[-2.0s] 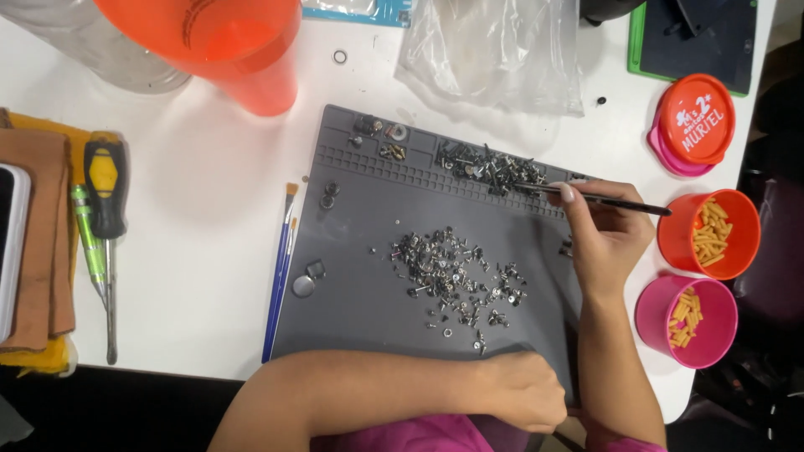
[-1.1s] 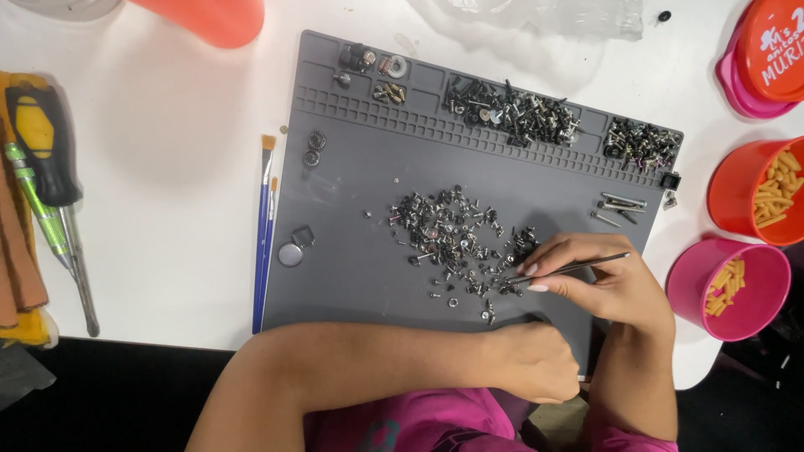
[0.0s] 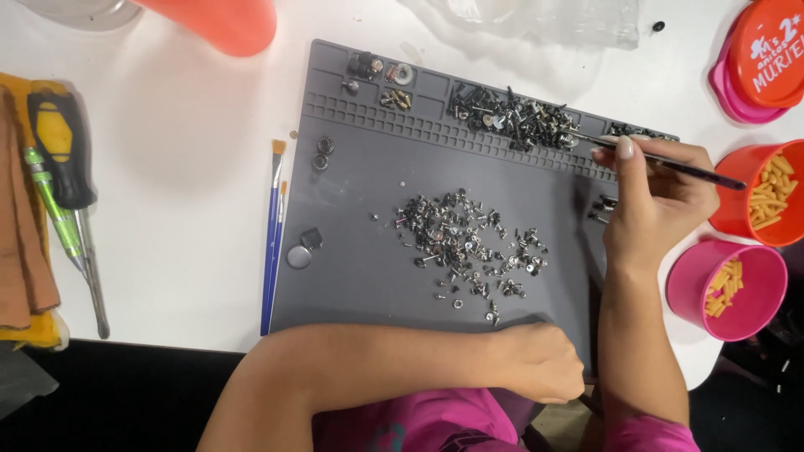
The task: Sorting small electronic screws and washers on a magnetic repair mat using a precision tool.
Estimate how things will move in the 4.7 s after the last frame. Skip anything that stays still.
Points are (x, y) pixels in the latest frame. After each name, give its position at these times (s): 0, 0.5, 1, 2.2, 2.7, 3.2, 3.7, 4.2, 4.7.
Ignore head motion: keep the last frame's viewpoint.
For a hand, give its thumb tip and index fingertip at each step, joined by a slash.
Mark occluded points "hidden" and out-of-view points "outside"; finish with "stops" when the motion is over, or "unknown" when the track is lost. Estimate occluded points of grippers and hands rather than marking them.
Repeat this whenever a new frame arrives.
black metal tweezers: (653, 158) (635, 238) (584, 276) (583, 276) (586, 284) (577, 279) (625, 144) (590, 239) (553, 279)
tiny dark screw: hidden hidden (513, 284) (513, 284) (513, 284) (508, 282) (529, 128) hidden hidden
right hand: (627, 138)/(636, 148) (595, 247)/(605, 237) (555, 295)/(551, 286) (543, 293)/(546, 280) (548, 297)/(549, 286) (549, 289)/(543, 288) (584, 133)/(596, 138) (546, 250)/(553, 241) (531, 296)/(524, 291)

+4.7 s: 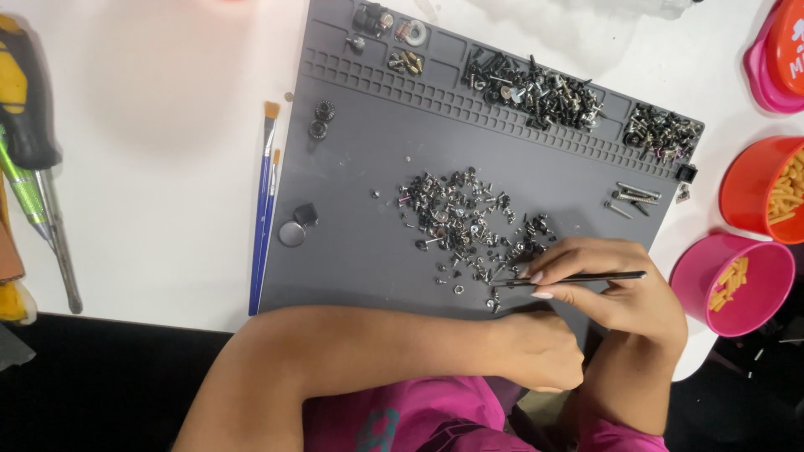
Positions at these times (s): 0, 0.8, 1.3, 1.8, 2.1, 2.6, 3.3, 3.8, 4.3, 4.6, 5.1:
black metal tweezers: (569, 279) (572, 273) (582, 267) (673, 149) (657, 217) (567, 270) (561, 270) (558, 266) (561, 269) (555, 270) (685, 155)
tiny dark screw: hidden hidden hidden hidden hidden hidden (479, 278) (479, 278) (479, 278) (477, 278) (593, 117)
right hand: (544, 295)/(536, 289) (547, 285)/(539, 284) (553, 276)/(552, 274) (648, 128)/(651, 136) (599, 223)/(609, 216) (543, 287)/(536, 284) (536, 286)/(531, 279) (532, 281)/(528, 276) (530, 283)/(531, 276) (525, 285)/(524, 278) (654, 136)/(669, 147)

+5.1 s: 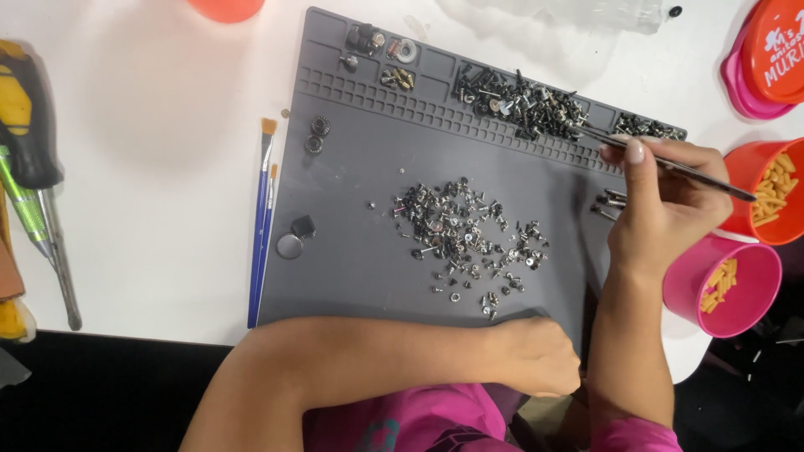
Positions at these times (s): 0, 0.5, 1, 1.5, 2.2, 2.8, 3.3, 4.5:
black metal tweezers: (663, 162) (582, 245) (525, 279) (542, 274) (561, 278) (574, 305) (578, 315) (577, 335)
left hand: (546, 369)/(538, 375) (558, 369)/(543, 371) (556, 368)/(538, 371) (555, 369)/(541, 371) (548, 370)/(532, 372) (564, 374)/(539, 370) (567, 381)/(538, 371) (532, 398)/(516, 392)
right hand: (632, 144)/(648, 154) (531, 255)/(537, 246) (500, 292)/(496, 290) (516, 291)/(513, 285) (530, 296)/(527, 292) (531, 309)/(534, 305) (542, 314)/(547, 307) (555, 327)/(562, 328)

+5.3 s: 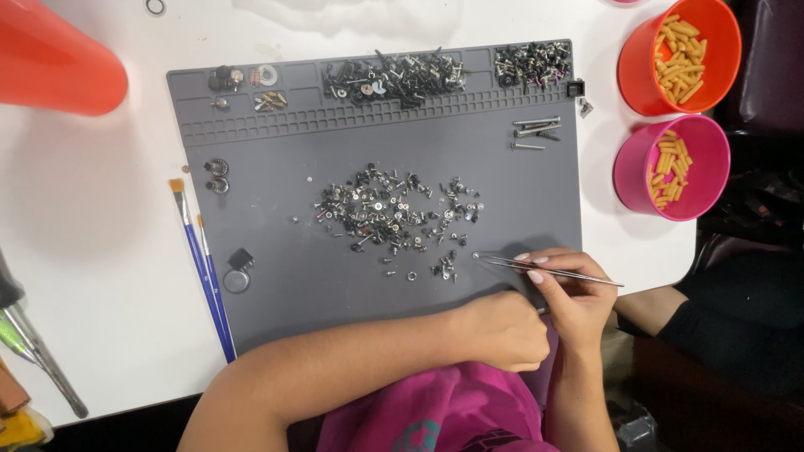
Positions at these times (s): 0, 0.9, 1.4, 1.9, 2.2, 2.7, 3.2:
black metal tweezers: (550, 270) (525, 79) (545, 236) (540, 247) (548, 235) (544, 233) (527, 62)
tiny silver screw: (476, 255) (447, 77) hidden hidden hidden hidden hidden
tiny black screw: (462, 241) (462, 241) (462, 241) (467, 244) (477, 245) (474, 244) (444, 68)
right hand: (532, 271)/(540, 269) (496, 71)/(507, 74) (527, 239)/(536, 232) (524, 250)/(532, 247) (533, 236)/(541, 233) (532, 230)/(541, 229) (495, 51)/(507, 57)

